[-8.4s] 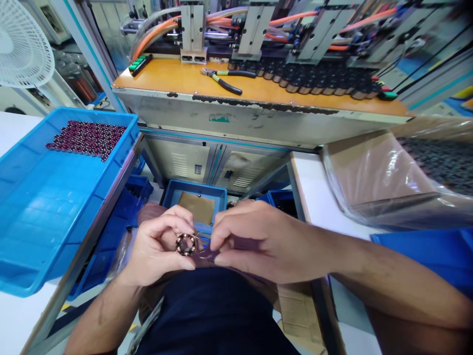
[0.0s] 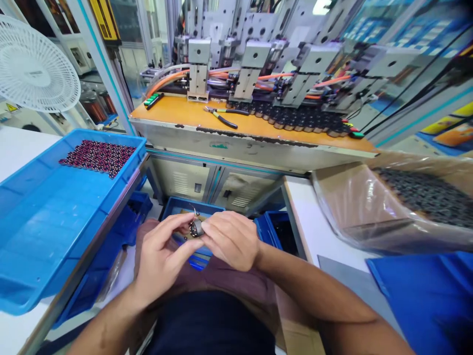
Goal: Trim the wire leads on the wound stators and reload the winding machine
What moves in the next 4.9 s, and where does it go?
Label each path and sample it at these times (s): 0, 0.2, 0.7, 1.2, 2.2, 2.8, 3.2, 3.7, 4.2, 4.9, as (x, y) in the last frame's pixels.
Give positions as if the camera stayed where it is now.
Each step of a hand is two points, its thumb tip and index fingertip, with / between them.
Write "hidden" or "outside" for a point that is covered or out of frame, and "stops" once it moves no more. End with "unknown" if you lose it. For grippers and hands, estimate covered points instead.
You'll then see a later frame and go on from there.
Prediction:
copper-wound stator: (196, 228) (196, 229) (195, 230) (188, 229) (166, 220) (147, 204) (162, 217) (178, 224) stops
green and black wire cutters: (222, 116) (222, 116) (222, 116) (222, 116) (222, 116) (222, 124) (212, 228) (205, 256) stops
left hand: (198, 241)/(196, 216) (198, 240)/(199, 220) (196, 241)/(197, 223) (189, 242)/(194, 229) (165, 232)/(169, 221) (148, 214)/(147, 205) (160, 224)/(161, 217) (176, 234)/(177, 226) (173, 234)/(175, 226) (174, 236)/(176, 230)
right hand: (204, 238)/(200, 232) (202, 244)/(202, 231) (206, 232)/(204, 238) (227, 226)/(222, 226) (206, 151)/(193, 152) (219, 138)/(227, 131) (215, 237)/(202, 216) (215, 274)/(193, 237) (214, 280)/(192, 239) (211, 279)/(193, 240)

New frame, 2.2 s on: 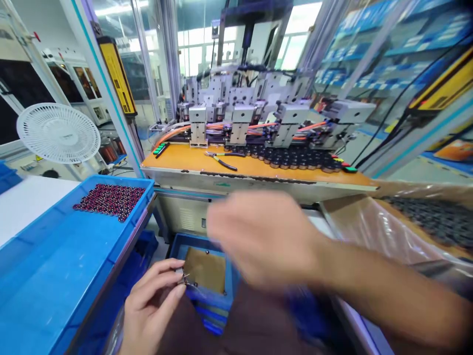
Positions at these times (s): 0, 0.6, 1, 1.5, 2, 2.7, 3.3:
copper-wound stator: (181, 276) (162, 258) (177, 275) (194, 283) (191, 283) (192, 287) (186, 285)
green and black wire cutters: (222, 159) (223, 168) (226, 281) (226, 323) (225, 328) (227, 327) (234, 313)
left hand: (179, 291)/(184, 278) (162, 269)/(162, 260) (175, 282)/(177, 276) (192, 295)/(194, 288) (189, 295)/(192, 288) (191, 298)/(193, 293) (186, 299)/(175, 291)
right hand: (216, 210)/(205, 211) (224, 181)/(231, 175) (234, 294)/(216, 267) (240, 351)/(211, 298) outside/(210, 301) outside/(211, 305) (239, 352)/(220, 297)

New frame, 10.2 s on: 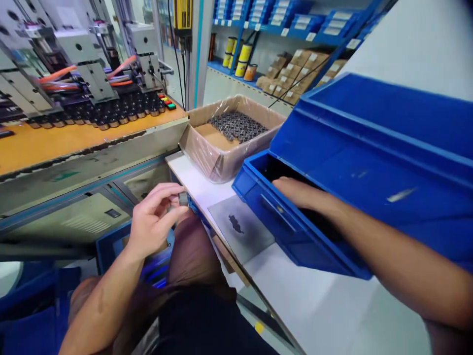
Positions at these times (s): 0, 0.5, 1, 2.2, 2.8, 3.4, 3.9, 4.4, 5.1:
bare steel stator core: (183, 199) (188, 226) (203, 214) (210, 218) (209, 219) (210, 220) (209, 222) (211, 218) (181, 226)
black plastic end cap: hidden (214, 225) (219, 213) (218, 219) (216, 220) (217, 222) (215, 224) (217, 219) (182, 231)
left hand: (185, 208)/(185, 192) (194, 236)/(191, 218) (211, 227)/(203, 204) (221, 232)/(216, 206) (220, 233)/(214, 207) (220, 234)/(214, 208) (219, 237)/(213, 212) (221, 227)/(210, 206) (187, 231)/(189, 222)
right hand: (265, 200)/(277, 200) (212, 230)/(217, 232) (218, 223)/(222, 224) (222, 222)/(218, 214) (220, 223)/(216, 215) (220, 225)/(217, 215) (218, 230)/(217, 218) (221, 224)/(210, 212) unknown

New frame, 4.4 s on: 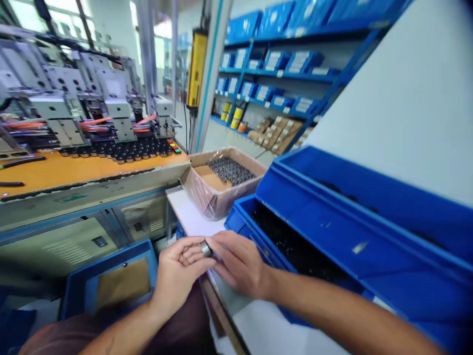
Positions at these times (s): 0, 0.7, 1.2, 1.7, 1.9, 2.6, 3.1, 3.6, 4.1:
bare steel stator core: (206, 249) (179, 255) (186, 269) (183, 246) (193, 251) (201, 255) (205, 252) stops
black plastic end cap: (211, 250) (179, 260) (186, 265) (178, 246) (188, 252) (197, 255) hidden hidden hidden
black plastic end cap: hidden hidden hidden (259, 195) (206, 249) (208, 256) (208, 249) stops
left hand: (214, 259)/(206, 238) (183, 260)/(187, 251) (205, 287)/(200, 253) (191, 259)/(187, 238) (203, 267)/(199, 240) (210, 272)/(207, 242) (210, 263)/(202, 238) (211, 261)/(208, 242) (209, 256)/(205, 238)

